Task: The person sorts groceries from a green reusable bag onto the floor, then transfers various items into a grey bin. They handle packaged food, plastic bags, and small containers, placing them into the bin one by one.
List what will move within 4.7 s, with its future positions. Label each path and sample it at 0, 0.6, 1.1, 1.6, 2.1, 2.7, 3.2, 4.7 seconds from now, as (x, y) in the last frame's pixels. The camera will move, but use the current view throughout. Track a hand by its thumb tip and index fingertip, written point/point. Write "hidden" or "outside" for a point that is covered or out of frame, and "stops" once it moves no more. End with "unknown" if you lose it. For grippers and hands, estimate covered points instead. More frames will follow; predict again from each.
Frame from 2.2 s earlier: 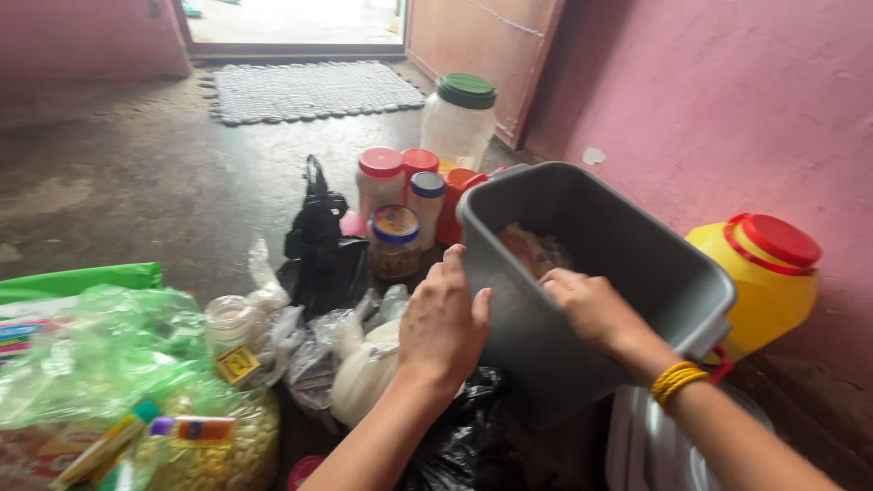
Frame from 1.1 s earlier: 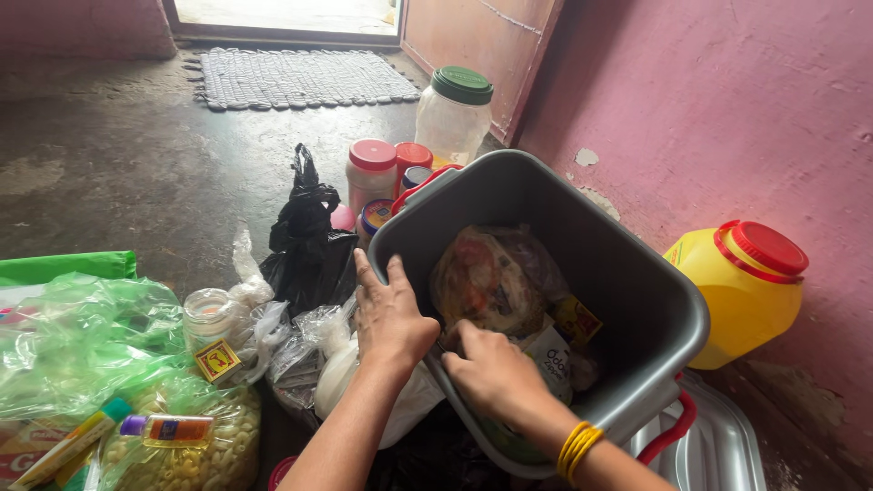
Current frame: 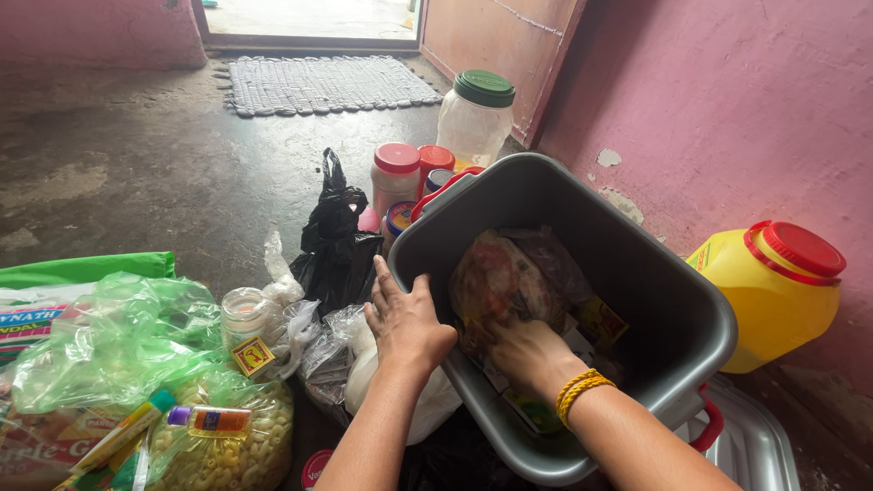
grey plastic bin with red handles: (557, 311) (556, 312) (553, 313) (559, 310) (595, 296) stops
knotted yellow plastic bag of groceries: (498, 286) (500, 290) (499, 288) (535, 287) (589, 274) (451, 192) (289, 334) (211, 325)
left hand: (436, 332)/(422, 273) (436, 332)/(423, 278) (432, 333)/(422, 272) (450, 313)/(438, 259) (557, 262)/(532, 223) (459, 231)/(395, 123) (249, 259)/(247, 239) (160, 252)/(155, 244)
right hand: (516, 366)/(501, 350) (517, 371)/(499, 352) (491, 317)/(485, 319) (581, 223)/(573, 214) (629, 203)/(627, 191) outside (279, 210)/(289, 181) (334, 195)/(337, 197)

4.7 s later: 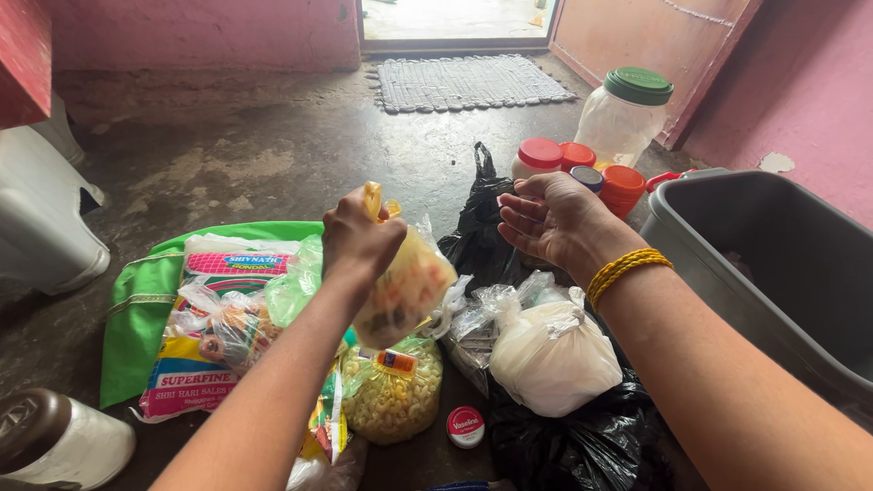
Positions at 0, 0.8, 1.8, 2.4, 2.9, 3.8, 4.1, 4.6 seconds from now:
grey plastic bin with red handles: (764, 293) (764, 293) (764, 293) (764, 293) (802, 304) (778, 293) (779, 298) (787, 300)
knotted yellow plastic bag of groceries: (402, 286) (505, 248) (482, 309) (450, 285) stops
left hand: (389, 222)/(383, 216) (493, 206)/(505, 193) (499, 283)/(496, 257) (554, 277)/(531, 230) (673, 263)/(626, 229) (633, 283)/(599, 227) (642, 278)/(615, 223) (655, 293)/(679, 260)
right hand: (520, 186)/(519, 188) (647, 217)/(638, 222) (691, 207)/(674, 212) (806, 254)/(794, 259) (766, 291)/(738, 290) (671, 328)/(655, 327) (682, 317)/(677, 303) (729, 322)/(735, 289)

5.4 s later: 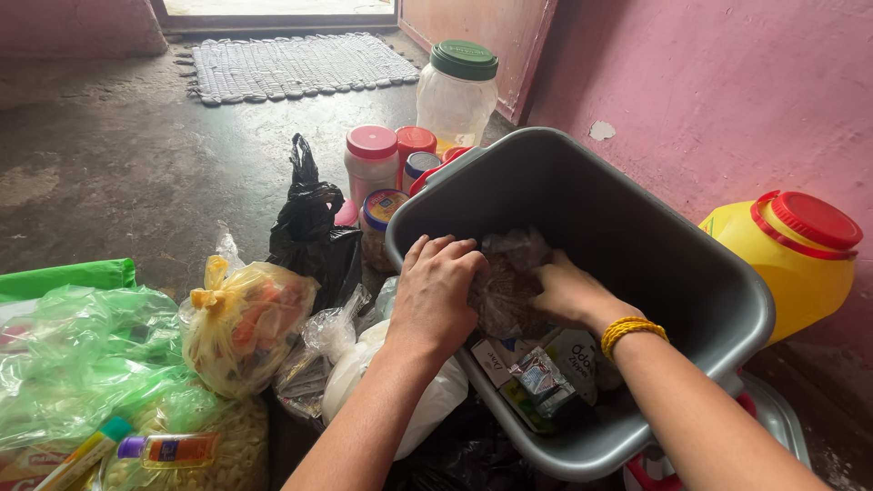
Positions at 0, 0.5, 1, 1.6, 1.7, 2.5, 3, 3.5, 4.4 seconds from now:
grey plastic bin with red handles: (580, 297) (583, 294) (585, 293) (588, 292) (586, 287) (609, 295) (565, 276) stops
clear plastic bag with purple item: (516, 254) (515, 257) (509, 264) (517, 262) (518, 261) (670, 253) hidden hidden outside
left hand: (458, 304)/(482, 273) (460, 298)/(484, 279) (455, 297)/(482, 286) (462, 283)/(481, 274) (462, 273)/(478, 265) (577, 300)/(572, 262) (453, 316)/(252, 210) outside/(42, 428) (191, 473)/(189, 416)
right hand: (536, 303)/(524, 278) (545, 313)/(545, 294) (543, 306)/(544, 285) (541, 293)/(524, 257) (547, 278)/(536, 247) (617, 214)/(583, 175) (519, 309)/(417, 227) outside (219, 469)/(257, 426)

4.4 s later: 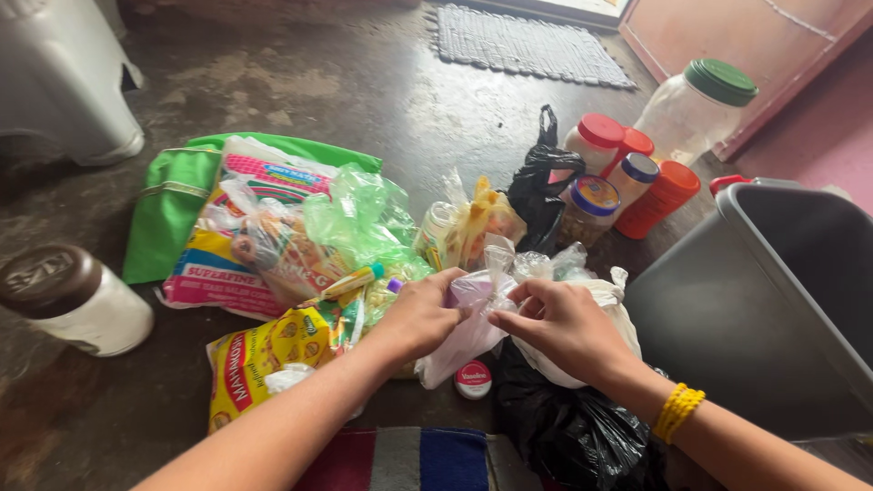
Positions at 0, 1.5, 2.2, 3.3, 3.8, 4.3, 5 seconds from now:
clear plastic bag with purple item: (467, 316) (515, 304) (525, 310) (543, 316) (525, 304) (515, 309) (510, 287)
left hand: (469, 312)/(466, 279) (517, 286)/(513, 285) (545, 278)/(540, 271) (559, 281)/(548, 275) (548, 260)/(531, 256) (541, 255)/(527, 260) (526, 236)/(513, 237)
right hand: (499, 317)/(517, 304) (556, 341)/(539, 320) (555, 290)/(551, 280) (573, 288)/(582, 276) (555, 268)/(560, 252) (546, 279)/(563, 249) (539, 249)/(548, 234)

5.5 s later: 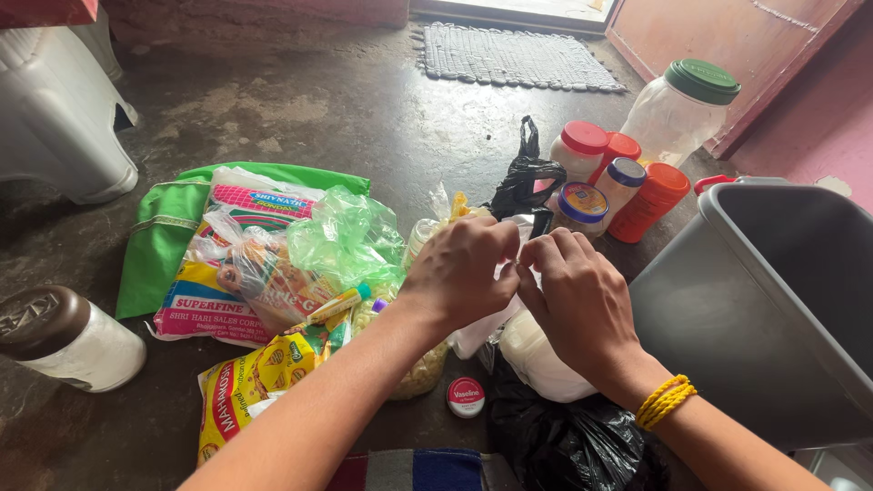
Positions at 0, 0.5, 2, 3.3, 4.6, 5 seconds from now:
clear plastic bag with purple item: (488, 314) (476, 316) (501, 340) (498, 325) (478, 324) (491, 328)
left hand: (512, 265)/(503, 257) (507, 258)/(495, 257) (524, 277)/(532, 267) (507, 263)/(504, 255) (488, 260)/(495, 250) (502, 283)/(505, 242)
right hand: (520, 273)/(532, 261) (514, 267)/(531, 257) (541, 275)/(533, 284) (524, 269)/(515, 286) (514, 309)/(513, 282) (530, 292)/(538, 286)

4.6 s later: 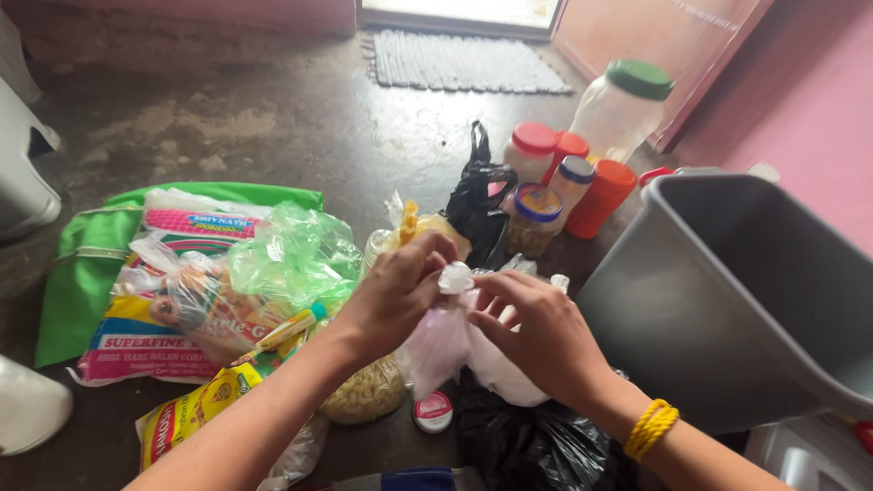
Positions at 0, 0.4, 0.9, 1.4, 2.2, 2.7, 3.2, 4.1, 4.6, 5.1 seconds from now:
clear plastic bag with purple item: (439, 338) (455, 336) (424, 323) (453, 344) (442, 312) (427, 250) (384, 296) (399, 276) (351, 317) (319, 296)
left hand: (445, 271)/(452, 260) (458, 295)/(459, 253) (396, 263)/(405, 234) (454, 284)/(453, 266) (357, 230)/(368, 228) (356, 122)/(353, 136) (340, 228)/(350, 237) (345, 201)/(372, 150) (333, 300)/(317, 305) (452, 320)/(436, 316)
right hand: (475, 319)/(473, 291) (487, 302)/(496, 295) (467, 316)/(475, 307) (464, 317)/(479, 308) (520, 319)/(533, 322) (521, 279)/(519, 269) (450, 337)/(450, 331) (476, 310)/(478, 299) (503, 292)/(503, 281) (696, 259)/(694, 239)

